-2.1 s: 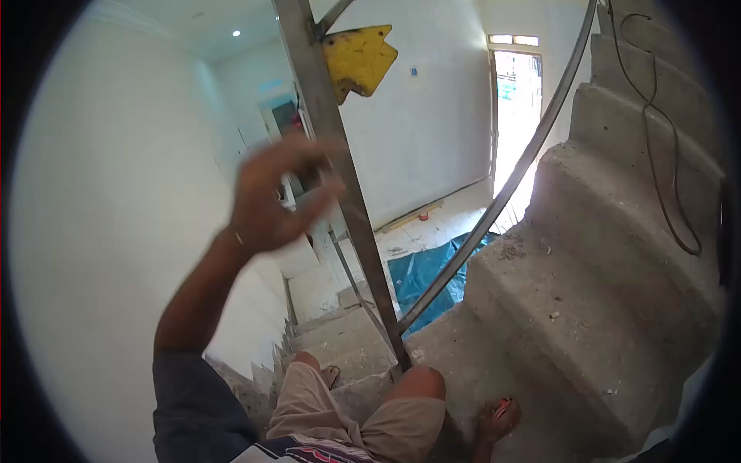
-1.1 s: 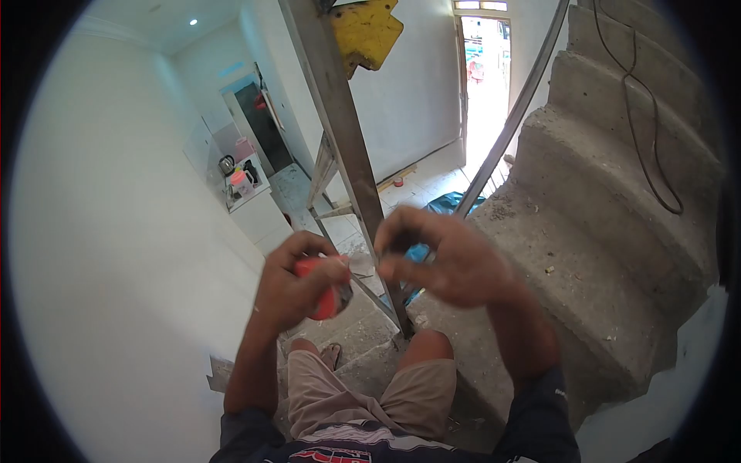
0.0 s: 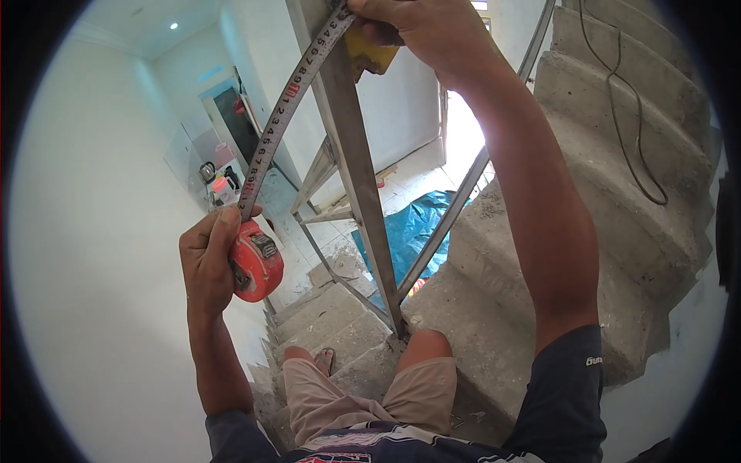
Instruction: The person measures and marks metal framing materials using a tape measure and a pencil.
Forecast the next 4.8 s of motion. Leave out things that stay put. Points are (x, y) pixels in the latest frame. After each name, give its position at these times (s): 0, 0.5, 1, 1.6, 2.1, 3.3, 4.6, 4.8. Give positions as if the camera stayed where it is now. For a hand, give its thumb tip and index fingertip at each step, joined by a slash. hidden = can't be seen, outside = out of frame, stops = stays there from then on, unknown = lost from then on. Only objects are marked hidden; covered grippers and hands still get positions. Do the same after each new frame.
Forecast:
red tape measure: (256, 263) (252, 262) (250, 262) (250, 260) (244, 263) stops

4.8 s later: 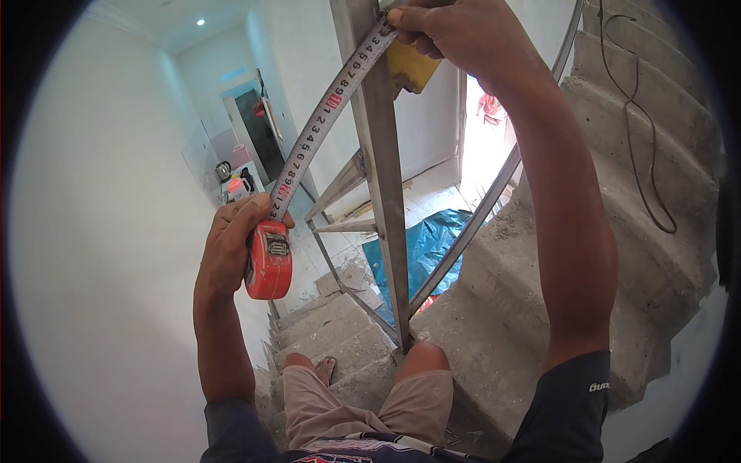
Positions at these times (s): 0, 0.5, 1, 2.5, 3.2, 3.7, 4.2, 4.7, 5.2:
red tape measure: (270, 260) (268, 260) (269, 259) (283, 259) (290, 256) (290, 254) (282, 256) (283, 255) (291, 253)
right hand: (403, 13)/(412, 25) (404, 8)/(415, 21) (407, 6)/(412, 17) (422, 23)/(424, 28) (432, 40)/(442, 40) (412, 16)/(422, 30) (408, 22)/(420, 23) (414, 34)/(420, 28) (413, 9)/(421, 25)

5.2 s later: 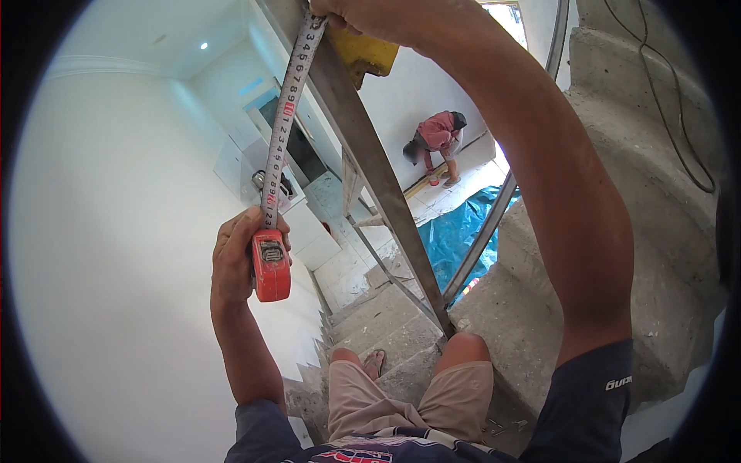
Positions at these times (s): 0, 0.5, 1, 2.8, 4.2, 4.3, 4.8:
red tape measure: (271, 265) (273, 265) (271, 267) (271, 267) (272, 290) (288, 322) (307, 337)
right hand: outside/(353, 5) (335, 6)/(343, 5) outside/(356, 5) (324, 0)/(355, 6) (328, 32)/(347, 28) (365, 111)/(379, 104) (440, 273)/(450, 251)

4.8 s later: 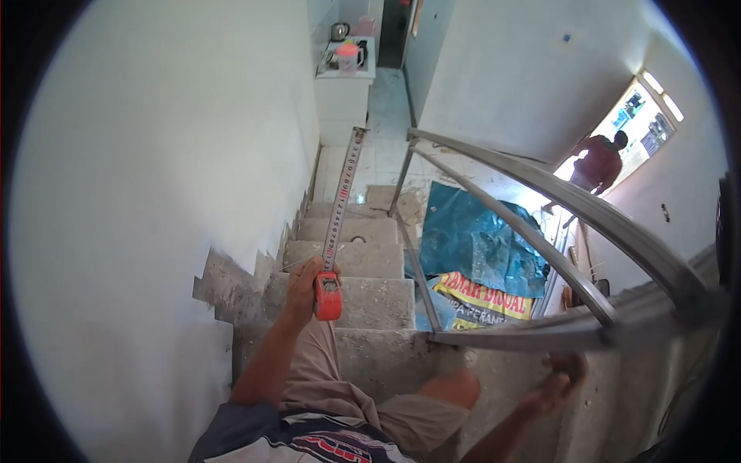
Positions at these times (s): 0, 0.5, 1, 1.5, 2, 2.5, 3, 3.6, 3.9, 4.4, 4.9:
red tape measure: (329, 296) (299, 243) (249, 214) (256, 204) (293, 165) (310, 138) (304, 135) (332, 130) (355, 119) (389, 106) (426, 109)
left hand: (320, 260)/(337, 274) (285, 221)/(296, 229) (246, 194)/(254, 206) (251, 183)/(257, 195) (286, 151)/(291, 159) (305, 126)/(309, 132) (303, 125)/(305, 130) (334, 121)/(334, 126) (359, 113)/(358, 117) (397, 104)/(393, 107) (432, 111)/(430, 111)
right hand: (565, 378)/(576, 354) (455, 397)/(469, 396) (411, 285)/(422, 291) (405, 209)/(418, 217) (394, 168)/(402, 174) (404, 146)/(407, 155) (364, 126)/(370, 131) (379, 128)/(383, 134) (390, 133)/(393, 140) (413, 128)/(415, 136) (466, 145)/(466, 152)

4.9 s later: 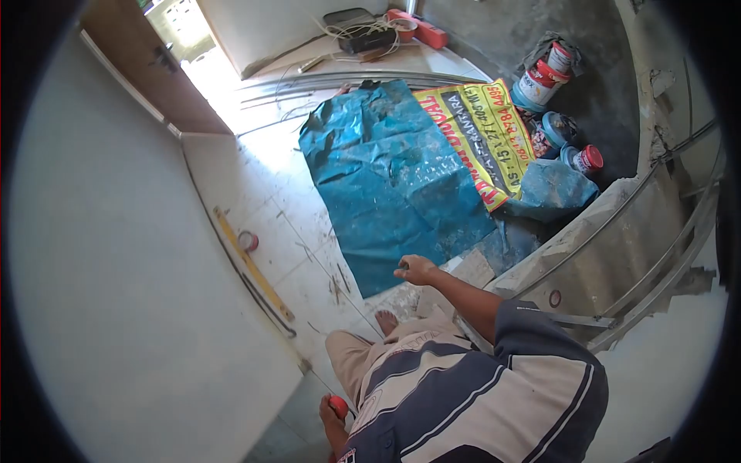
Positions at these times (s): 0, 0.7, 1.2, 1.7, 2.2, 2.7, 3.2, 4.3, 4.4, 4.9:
red tape measure: (338, 406) (194, 208) (205, 127) hidden hidden hidden (205, 72) (224, 105) (224, 106) hidden
long square metal tube: hidden hidden hidden (186, 89) (186, 89) (186, 89) (186, 89) (226, 97) stops
left hand: (327, 394)/(330, 398) (196, 194)/(197, 198) (208, 115)/(209, 121) (204, 74)/(202, 78) (203, 66)/(200, 71) (197, 69)/(195, 77) (203, 70)/(204, 75) (226, 106)/(223, 104) stops
right hand: (395, 275)/(403, 267) (331, 185)/(339, 194) (306, 91)/(309, 96) (278, 79)/(281, 84) (273, 53)/(275, 56) (265, 39)/(268, 41) (250, 49)/(253, 52) (261, 95)/(260, 91) stops

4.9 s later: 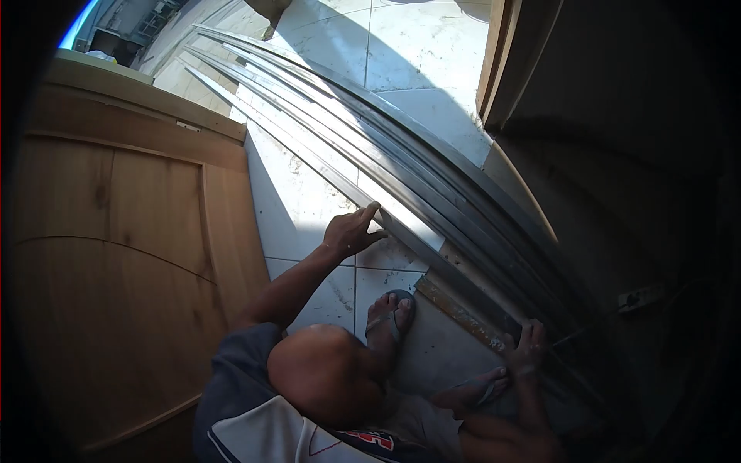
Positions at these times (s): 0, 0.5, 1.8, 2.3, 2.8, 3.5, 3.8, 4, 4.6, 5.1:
red tape measure: hidden hidden hidden hidden hidden (514, 295) (555, 328) (555, 333) (560, 329) (560, 329)
long square metal tube: (384, 220) (363, 204) (477, 298) (502, 331) (486, 310) (513, 318) (513, 318) (518, 320) (501, 311) (497, 312)
left hand: (386, 236)/(379, 207) (391, 232)/(389, 224) (455, 303)/(464, 293) (381, 248)/(390, 235) (361, 210)/(363, 197) (531, 308)/(535, 295) (568, 333)/(570, 323) (570, 337)/(571, 326) (514, 376)/(520, 352) (491, 362)/(492, 341)
right hand: (509, 339)/(525, 324) (521, 347)/(530, 331) (527, 351)/(532, 347) (598, 413)/(598, 427) (577, 387)/(564, 384) (572, 426)/(567, 425) (583, 420)/(577, 411) (589, 407)/(582, 397) (583, 417)/(584, 408) (573, 427)/(579, 404)

